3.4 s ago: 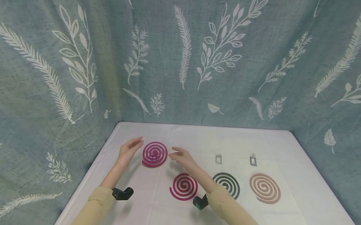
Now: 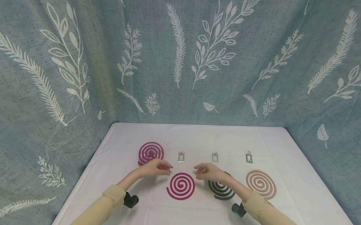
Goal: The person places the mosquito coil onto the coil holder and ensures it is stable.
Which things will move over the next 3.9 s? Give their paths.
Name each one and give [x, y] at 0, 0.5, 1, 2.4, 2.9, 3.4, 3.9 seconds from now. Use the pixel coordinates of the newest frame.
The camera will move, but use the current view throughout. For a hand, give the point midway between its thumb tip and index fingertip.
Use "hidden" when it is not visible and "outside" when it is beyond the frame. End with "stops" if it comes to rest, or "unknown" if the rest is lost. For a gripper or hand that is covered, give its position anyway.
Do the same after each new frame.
left hand: [164, 169] [164, 174] [164, 177] [167, 178] stops
right hand: [187, 171] [187, 175] [188, 177] stops

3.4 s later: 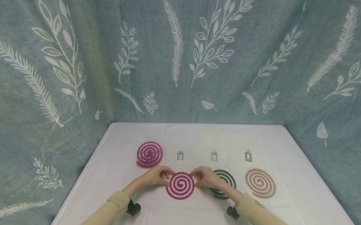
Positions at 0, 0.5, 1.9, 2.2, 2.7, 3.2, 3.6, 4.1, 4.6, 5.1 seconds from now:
magenta spiral mosquito coil: [181, 185] [181, 185] [182, 183] [181, 182] [181, 181] [181, 178] [181, 177] [181, 175] [181, 170] [181, 168]
left hand: [166, 177] [167, 177] [166, 173] [166, 173] [166, 172] [164, 173] [165, 169] [164, 166] stops
right hand: [184, 178] [185, 178] [185, 176] [184, 176] [183, 174] [183, 171] [183, 170] [182, 171] [182, 167] [183, 164]

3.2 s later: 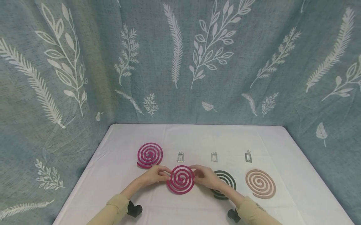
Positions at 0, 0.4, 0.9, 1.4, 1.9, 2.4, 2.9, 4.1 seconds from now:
magenta spiral mosquito coil: [181, 179] [181, 178] [181, 176] [181, 171] [181, 169] [181, 166] [180, 163] [181, 155]
left hand: [164, 174] [165, 170] [165, 167] [166, 168] [166, 166] [165, 164] [165, 162] [165, 154]
right hand: [183, 171] [183, 171] [182, 172] [182, 168] [183, 165] [183, 164] [183, 161] [184, 155]

